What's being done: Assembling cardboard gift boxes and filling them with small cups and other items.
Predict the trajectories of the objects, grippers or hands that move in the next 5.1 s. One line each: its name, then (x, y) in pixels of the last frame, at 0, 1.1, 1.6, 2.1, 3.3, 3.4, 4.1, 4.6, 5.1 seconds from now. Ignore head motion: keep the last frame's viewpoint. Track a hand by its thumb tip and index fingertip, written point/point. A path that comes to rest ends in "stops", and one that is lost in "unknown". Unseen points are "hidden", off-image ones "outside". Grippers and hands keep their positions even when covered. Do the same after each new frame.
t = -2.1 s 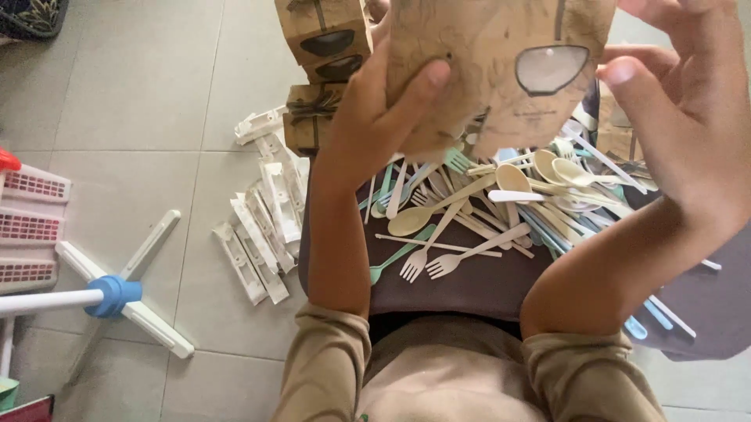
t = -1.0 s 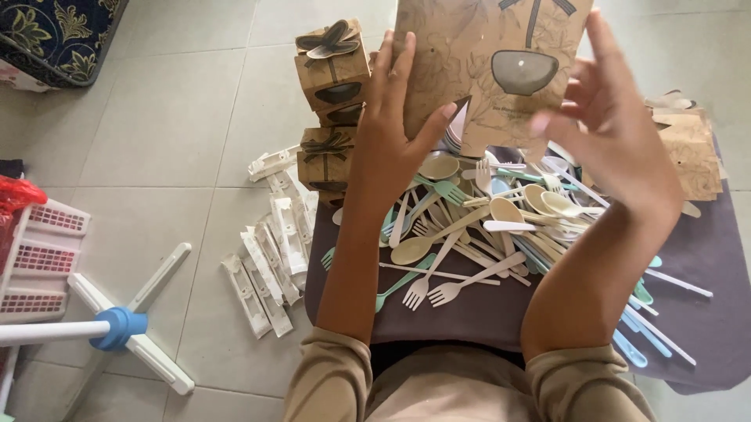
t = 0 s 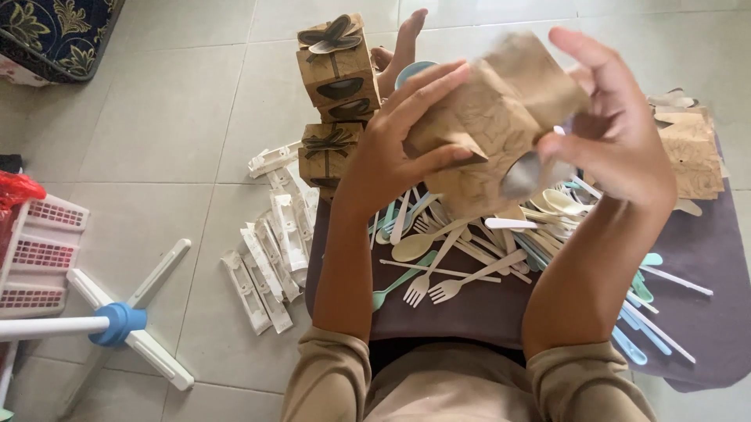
brown cardboard gift box with window and bow: (493, 123) (477, 78) (484, 81) (516, 95) (510, 93) (515, 91) (506, 102) (524, 66) (493, 73)
left hand: (475, 158)/(461, 72) (483, 131)/(374, 45) (484, 131)/(393, 42) (517, 164)/(479, 99) (519, 150)/(440, 92) (523, 151)/(448, 98) (495, 163)/(420, 89) (506, 136)/(465, 61) (501, 141)/(444, 61)
right hand: (533, 151)/(550, 41) (538, 110)/(564, 45) (512, 145)/(521, 81) (542, 132)/(538, 131) (568, 83)/(545, 67) (579, 81)/(561, 38) (552, 169)/(622, 34) (507, 114)/(671, 9) (522, 145)/(575, 20)

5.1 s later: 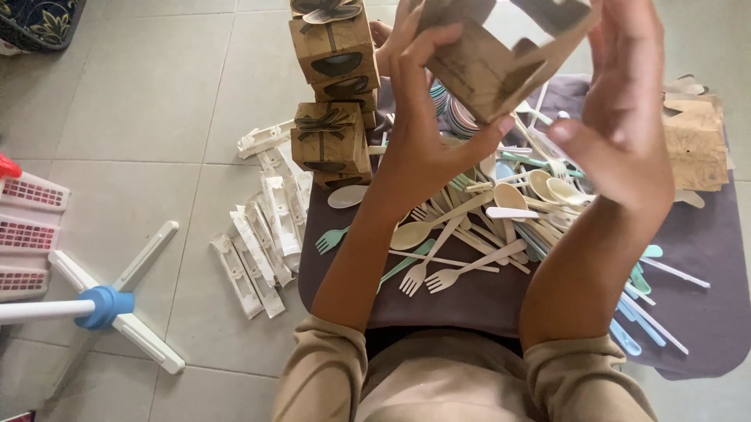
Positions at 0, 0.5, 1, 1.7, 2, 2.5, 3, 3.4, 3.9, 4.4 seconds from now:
brown cardboard gift box with window and bow: (505, 49) (524, 57) (517, 58) (536, 68) (537, 64) (528, 68) (542, 60) (522, 60) (516, 76) (506, 89)
left hand: (508, 125)/(451, 35) (497, 125)/(475, 46) (504, 117)/(488, 57) (515, 130)/(497, 55) (510, 128)/(504, 55) (512, 135)/(495, 60) (510, 135)/(473, 47) (483, 104)/(460, 24) (509, 138)/(469, 36) (510, 152)/(486, 48)
right hand: (532, 129)/outside (550, 91)/(582, 32) (534, 61)/(575, 19) (576, 36)/(602, 48) (575, 31)/(593, 64) (577, 49)/(588, 10) (574, 76)/outside (582, 89)/(618, 45) (555, 93)/(606, 35) (542, 93)/(540, 75)

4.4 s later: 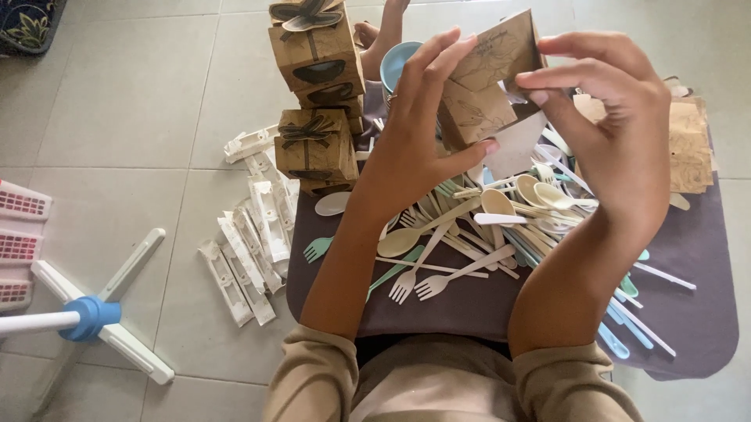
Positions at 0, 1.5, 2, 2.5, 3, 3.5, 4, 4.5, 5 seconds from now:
brown cardboard gift box with window and bow: (493, 88) (489, 75) (492, 63) (463, 61) (467, 62) (472, 61) (496, 63) (516, 69) (546, 48)
left hand: (497, 150)/(472, 47) (490, 151)/(454, 35) (496, 133)/(470, 44) (474, 111)/(466, 43) (473, 109)/(467, 42) (488, 105)/(478, 44) (483, 123)/(488, 50) (517, 149)/(490, 44) (481, 103)/(452, 29)
right hand: (528, 92)/(526, 74) (559, 104)/(550, 75) (545, 66)/(576, 45) (483, 94)/(505, 42) (475, 100)/(492, 48) (475, 86)/(494, 40) (517, 66)/(559, 16) (577, 50)/(571, 37) (628, 38)/(620, 31)

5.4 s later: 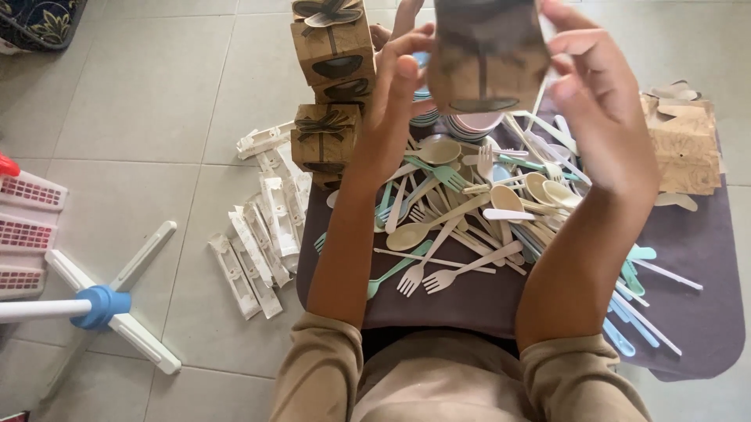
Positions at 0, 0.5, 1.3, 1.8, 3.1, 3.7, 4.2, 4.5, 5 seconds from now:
brown cardboard gift box with window and bow: (488, 56) (480, 61) (470, 53) (455, 48) (483, 73) (491, 66) (478, 59) (476, 59) (483, 65)
small pale pink cup: (476, 116) (476, 116) (476, 116) hidden (483, 82) (477, 66) (459, 38) (470, 56) (473, 70)
left hand: (404, 72)/(435, 43) (442, 89)/(428, 59) (390, 55)/(428, 36) (383, 52)/(422, 29) (429, 72)/(439, 45) (419, 66)/(450, 43) (429, 79)/(448, 52) (441, 93)/(424, 44) (447, 105)/(436, 52)
right hand: (559, 80)/(543, 58) (529, 88)/(546, 54) (530, 75)/(542, 41) (475, 127)/(473, 110) (522, 100)/(510, 92) (564, 77)/(560, 36) (503, 110)/outside (523, 91)/(535, 13) (558, 71)/(555, 24)

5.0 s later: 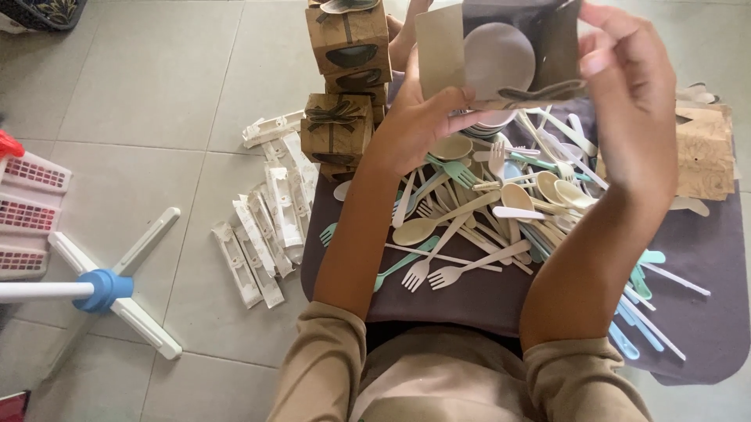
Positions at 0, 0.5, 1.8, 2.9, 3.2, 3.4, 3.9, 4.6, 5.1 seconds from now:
brown cardboard gift box with window and bow: (505, 56) (501, 62) (529, 89) (502, 61) (494, 54) (507, 59) (524, 64) (511, 55) (527, 80)
small pale pink cup: (498, 60) (496, 68) (521, 108) (506, 70) (486, 53) (497, 58) hidden hidden hidden
left hand: (466, 97)/(455, 42) (466, 97)/(435, 34) (472, 131)/(460, 51) (461, 101)/(434, 29) (439, 93)/(431, 30) (450, 100)/(444, 34) (501, 131)/(507, 42) (477, 94)/(485, 62) (485, 117)/(474, 112)
right hand: (585, 63)/(584, 14) (535, 103)/(578, 20) (638, 57)/(586, 101) (566, 71)/(577, 48) (521, 154)/(539, 45) (505, 146)/(541, 35) (506, 130)/(542, 39) (536, 123)/(561, 28) (596, 63)/outside

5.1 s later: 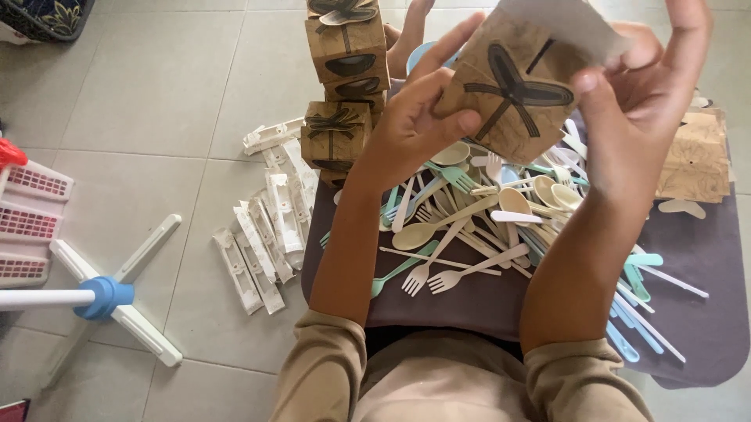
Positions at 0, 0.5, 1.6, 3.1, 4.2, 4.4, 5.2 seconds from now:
brown cardboard gift box with window and bow: (519, 84) (503, 84) (495, 87) (493, 89) (478, 79) stops
left hand: (477, 120)/(467, 116) (472, 112)/(469, 87) (487, 102)/(480, 89) (470, 91)/(433, 58) (465, 83)/(450, 73) (458, 81)/(452, 75) (467, 82)/(457, 77)
right hand: (585, 68)/outside (534, 93)/(525, 67) (511, 98)/(527, 84) (523, 76)/(527, 81) (484, 112)/(506, 107) (502, 98)/(518, 95) (497, 82)/(515, 90)

